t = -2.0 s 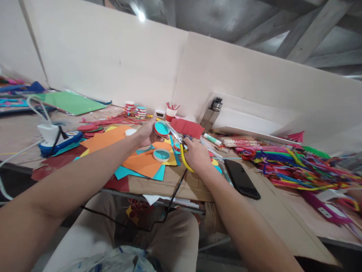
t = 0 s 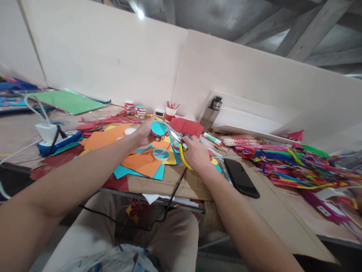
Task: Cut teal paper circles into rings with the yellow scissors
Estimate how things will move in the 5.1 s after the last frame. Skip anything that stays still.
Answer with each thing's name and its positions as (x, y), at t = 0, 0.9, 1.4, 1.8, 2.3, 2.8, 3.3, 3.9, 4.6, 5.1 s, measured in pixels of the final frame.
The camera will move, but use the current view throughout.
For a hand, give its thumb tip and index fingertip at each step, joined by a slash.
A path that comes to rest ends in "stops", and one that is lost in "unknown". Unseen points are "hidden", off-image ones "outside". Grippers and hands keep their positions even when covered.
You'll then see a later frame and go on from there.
yellow-handled scissors: (180, 143) (180, 143) (179, 143) (178, 144) (178, 144) (180, 144) (179, 145) (187, 138) (188, 136) (186, 138)
left hand: (156, 111)/(169, 129) (156, 110)/(167, 128) (160, 113)/(167, 134) (160, 114)/(164, 138) (160, 115)/(165, 140) (161, 114)/(166, 136) (159, 113)/(166, 138) (162, 122)/(172, 126) (167, 127)/(166, 125) (165, 129)/(169, 121)
right hand: (186, 148)/(182, 138) (186, 148)/(182, 140) (185, 148)/(181, 140) (184, 148)/(180, 139) (185, 148)/(180, 141) (185, 148)/(180, 140) (187, 148)/(180, 141) (189, 141)/(186, 133) (193, 144)/(189, 132) (184, 142)/(184, 135)

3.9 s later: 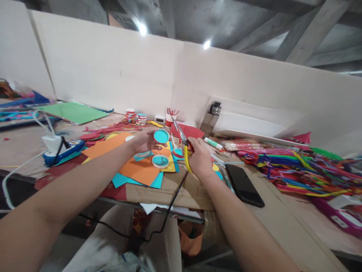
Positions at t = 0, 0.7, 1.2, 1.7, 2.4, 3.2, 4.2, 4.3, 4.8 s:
teal paper disc with red rim: (161, 137) (159, 138) (161, 136) (160, 135) (172, 149) (164, 136) (162, 137) (162, 137) (158, 135)
left hand: (161, 130)/(170, 133) (165, 134)/(164, 132) (164, 137)/(167, 129) (164, 131)/(163, 134) (178, 151)/(173, 148) (169, 137)/(169, 134) (165, 135)/(170, 132) (164, 134)/(169, 133) (157, 128)/(166, 133)
right hand: (187, 148)/(185, 140) (192, 151)/(187, 138) (182, 149)/(183, 141) (178, 146)/(179, 145) (181, 151)/(182, 140) (179, 149)/(182, 142) (186, 154)/(181, 144) stops

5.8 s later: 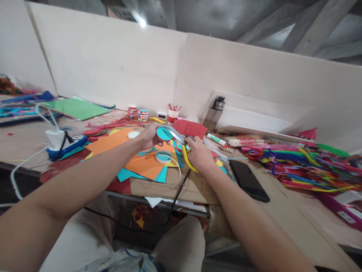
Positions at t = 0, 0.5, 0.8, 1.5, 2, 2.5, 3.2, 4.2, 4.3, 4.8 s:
left hand: (167, 127)/(175, 132) (163, 121)/(171, 127) (166, 120)/(174, 131) (159, 114)/(170, 128) (163, 118)/(172, 132) (160, 114)/(171, 129) (159, 115)/(168, 136) (158, 115)/(169, 131) stops

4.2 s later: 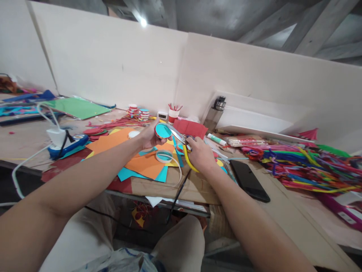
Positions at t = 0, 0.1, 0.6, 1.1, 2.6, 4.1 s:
left hand: (158, 114)/(169, 131) (158, 114)/(169, 131) (160, 114)/(171, 133) (157, 113)/(171, 133) (165, 119)/(171, 135) (164, 117)/(169, 136)

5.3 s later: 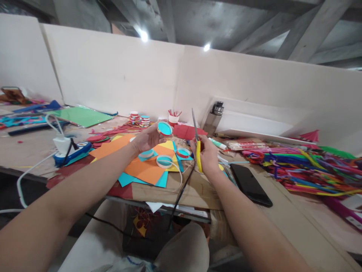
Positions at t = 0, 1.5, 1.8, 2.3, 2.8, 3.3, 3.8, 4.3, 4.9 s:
yellow-handled scissors: (198, 142) hidden (188, 168) stops
teal paper disc with red rim: (165, 128) (166, 138) (176, 146) (177, 144) (178, 143) (183, 143) (187, 145) (178, 143) (180, 141)
white-rimmed teal paper ring: (164, 162) (167, 154) (177, 148) (178, 146) (179, 144) (183, 144) (187, 148) (179, 143) (181, 140)
thin white paper strip: (180, 173) (183, 180) (173, 170) (173, 171) (174, 169) (177, 172) (177, 172) (178, 174) (177, 177)
left hand: (161, 124)/(168, 121) (168, 137)/(169, 135) (174, 138)/(177, 140) (173, 136)/(177, 138) (174, 135)/(177, 136) (179, 139)/(185, 139) (184, 152)/(189, 147) (181, 149)/(179, 143) (180, 144)/(179, 145)
right hand: (191, 141)/(193, 139) (172, 156)/(173, 159) (183, 146)/(184, 147) (186, 143)/(185, 145) (183, 145)/(186, 144) (186, 144)/(187, 141) (185, 149)/(186, 139) (186, 143)/(183, 140) (179, 148)/(181, 145)

